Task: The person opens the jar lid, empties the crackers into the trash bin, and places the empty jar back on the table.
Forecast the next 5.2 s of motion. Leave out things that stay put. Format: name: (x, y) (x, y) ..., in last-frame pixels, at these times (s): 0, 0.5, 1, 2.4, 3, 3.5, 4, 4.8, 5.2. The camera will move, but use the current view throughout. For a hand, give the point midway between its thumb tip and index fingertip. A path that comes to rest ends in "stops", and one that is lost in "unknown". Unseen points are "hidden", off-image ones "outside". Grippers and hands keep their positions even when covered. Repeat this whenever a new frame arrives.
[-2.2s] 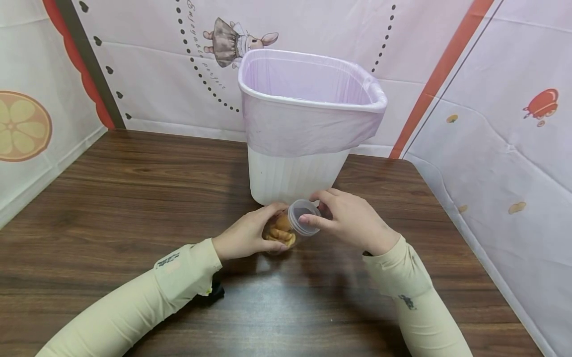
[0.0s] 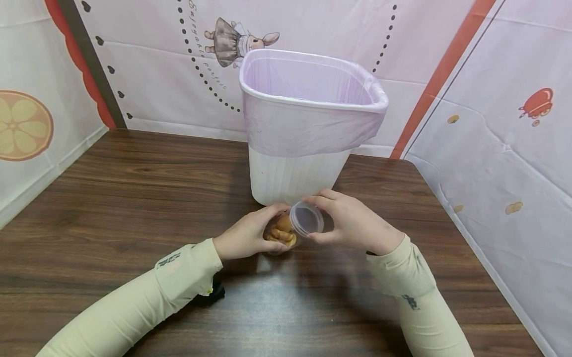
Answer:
clear plastic jar lid: (307, 219) (307, 220) (306, 218) (306, 217) (307, 216) (306, 215) (307, 213) (310, 212) (315, 209)

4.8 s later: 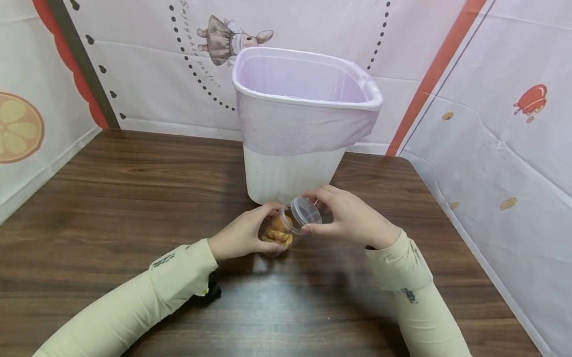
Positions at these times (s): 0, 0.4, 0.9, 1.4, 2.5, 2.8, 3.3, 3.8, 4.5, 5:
clear plastic jar lid: (306, 211) (311, 208) (320, 203) (327, 201) (335, 202) (338, 203) (343, 203) (346, 202) (349, 203) (351, 205)
right hand: (299, 215) (303, 211) (311, 207) (319, 201) (328, 203) (332, 204) (337, 204) (341, 203) (344, 203) (346, 205)

